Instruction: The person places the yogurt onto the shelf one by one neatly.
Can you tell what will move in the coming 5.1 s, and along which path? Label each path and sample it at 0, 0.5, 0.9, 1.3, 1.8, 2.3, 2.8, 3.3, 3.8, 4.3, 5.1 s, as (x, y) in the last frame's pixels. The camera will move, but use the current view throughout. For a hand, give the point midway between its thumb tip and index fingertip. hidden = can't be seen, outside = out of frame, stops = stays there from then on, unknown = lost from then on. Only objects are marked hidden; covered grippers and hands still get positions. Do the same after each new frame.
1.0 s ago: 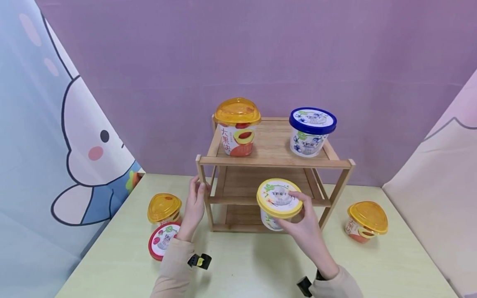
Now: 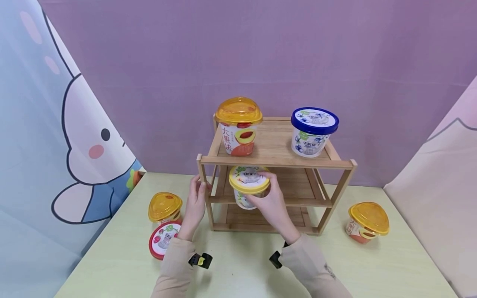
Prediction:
white yogurt cup with yellow-rimmed lid: (249, 185) (242, 180) (239, 179) stops
right hand: (250, 183) (245, 170) (241, 168) (240, 168) (239, 169) (240, 170) (248, 176) (259, 187) (275, 200) (297, 211) (338, 223)

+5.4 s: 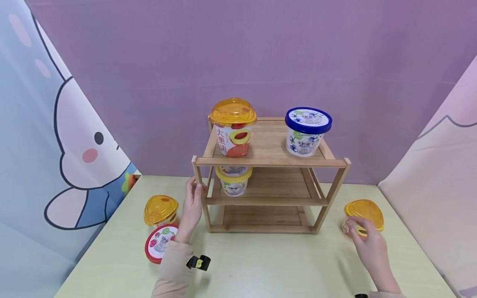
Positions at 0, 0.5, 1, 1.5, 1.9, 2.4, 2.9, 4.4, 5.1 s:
right hand: (350, 222) (360, 215) (357, 216) (357, 218) (357, 219) (365, 219) (371, 220) (371, 220) (379, 219)

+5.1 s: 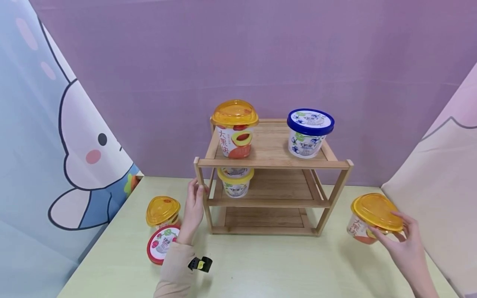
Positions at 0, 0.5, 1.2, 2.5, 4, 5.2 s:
peach yogurt cup with orange domed lid: (373, 218) (370, 218) (335, 210) (307, 189) (302, 182) (302, 182)
right hand: (383, 221) (381, 223) (346, 214) (314, 182) (309, 167) (316, 184)

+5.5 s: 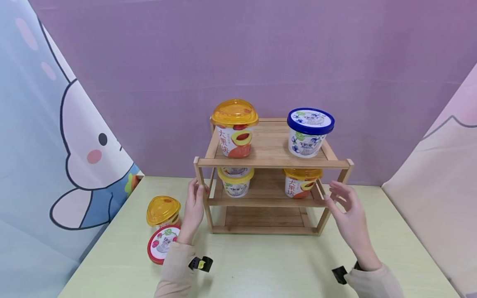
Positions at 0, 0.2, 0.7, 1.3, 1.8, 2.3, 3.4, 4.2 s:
left hand: (200, 182) (201, 182) (200, 182) (201, 181) (201, 182) (201, 182) (195, 195) (171, 228)
right hand: (329, 189) (340, 192) (351, 188) (349, 184) (344, 181) (341, 178) stops

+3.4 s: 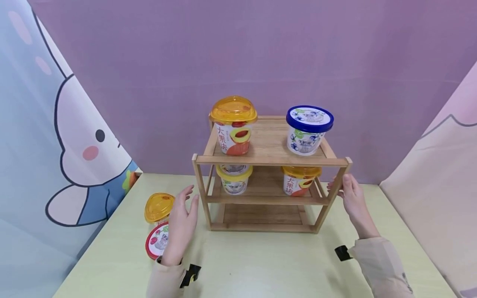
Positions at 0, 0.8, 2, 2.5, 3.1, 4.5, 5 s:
white yogurt cup with red-rimmed lid: (159, 242) (170, 243) (170, 242) (171, 242) (175, 239) (180, 240) (182, 239)
left hand: (194, 192) (170, 226) (173, 249) (174, 248) (183, 242) stops

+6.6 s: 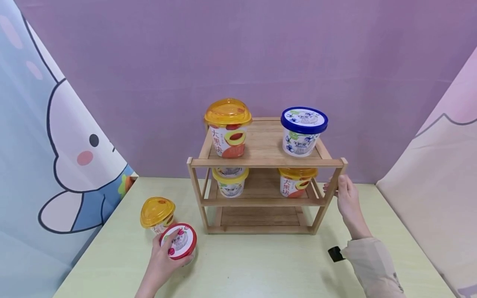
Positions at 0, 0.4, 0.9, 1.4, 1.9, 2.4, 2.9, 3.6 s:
white yogurt cup with red-rimmed lid: (180, 244) (181, 244) (199, 243) (229, 240) (259, 241) (276, 232) (286, 228) (290, 219)
left hand: (183, 243) (184, 242) (201, 242) (231, 241) (262, 241) (279, 232) (288, 226) (290, 214)

